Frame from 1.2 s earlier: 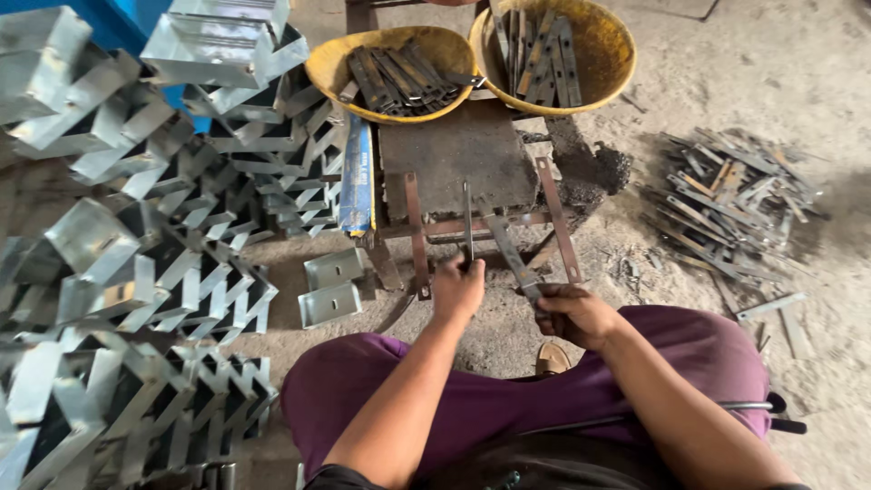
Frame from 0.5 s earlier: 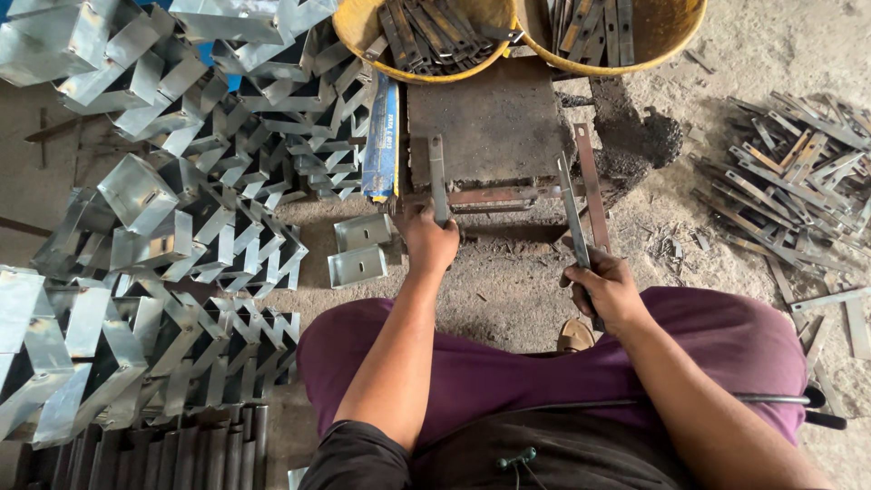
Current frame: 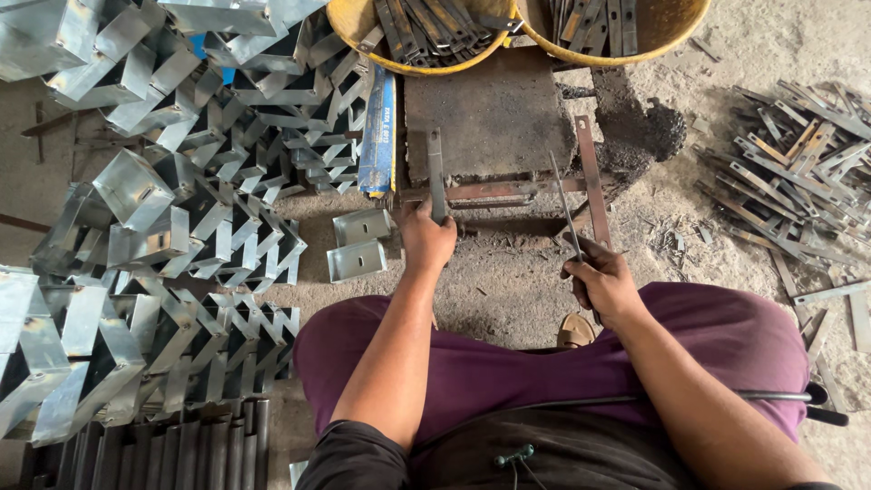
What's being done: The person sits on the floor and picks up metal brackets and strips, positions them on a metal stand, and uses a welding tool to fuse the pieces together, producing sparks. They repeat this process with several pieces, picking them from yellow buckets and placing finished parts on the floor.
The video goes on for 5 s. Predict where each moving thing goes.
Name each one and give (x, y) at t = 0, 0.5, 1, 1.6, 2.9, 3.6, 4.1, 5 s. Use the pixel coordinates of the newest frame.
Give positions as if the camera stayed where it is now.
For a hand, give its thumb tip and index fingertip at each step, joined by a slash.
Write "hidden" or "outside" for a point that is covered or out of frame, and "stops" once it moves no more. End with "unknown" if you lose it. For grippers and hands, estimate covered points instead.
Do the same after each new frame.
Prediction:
rust-streaked metal strip: (568, 218) (592, 192) (612, 177) (613, 171) (627, 185) (613, 177) (600, 180) (600, 180)
left hand: (447, 220)/(435, 195) (418, 194)/(389, 185) (417, 194)/(394, 183) (417, 195)/(401, 182) (413, 193)/(396, 183) (414, 187)/(397, 173) (410, 176)/(393, 160) (417, 173)/(404, 157)
right hand: (570, 265)/(567, 236) (598, 244)/(602, 229) (600, 213)/(612, 192) (590, 212)/(602, 187) (585, 250)/(614, 266) (582, 255)/(599, 253) (622, 105)/(640, 107) (682, 36)/(701, 6)

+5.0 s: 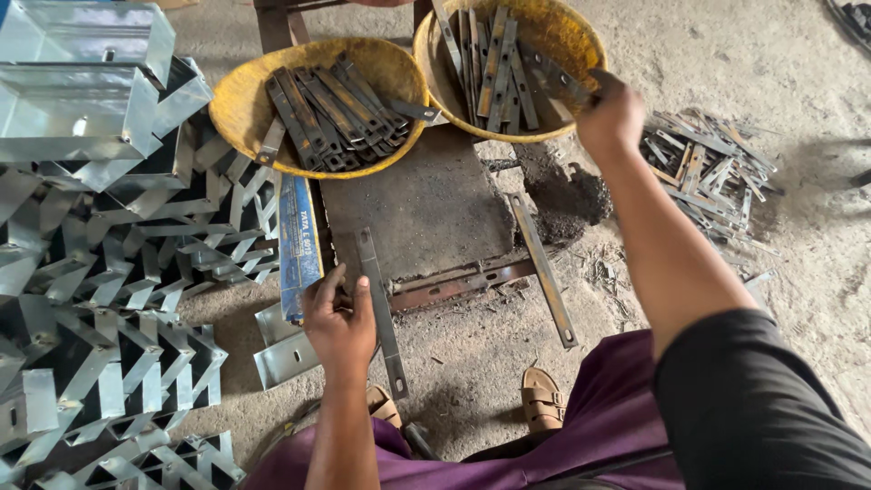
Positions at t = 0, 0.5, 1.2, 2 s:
gray metal strip with center hole: (558, 80) (532, 300) (535, 369) (527, 325)
left hand: (364, 281)/(345, 267) (476, 317)/(471, 275) (509, 351)/(498, 360) (525, 336)/(526, 325)
right hand: (583, 100)/(592, 73) (605, 290)/(594, 264) (535, 401)/(569, 371) (547, 326)/(560, 299)

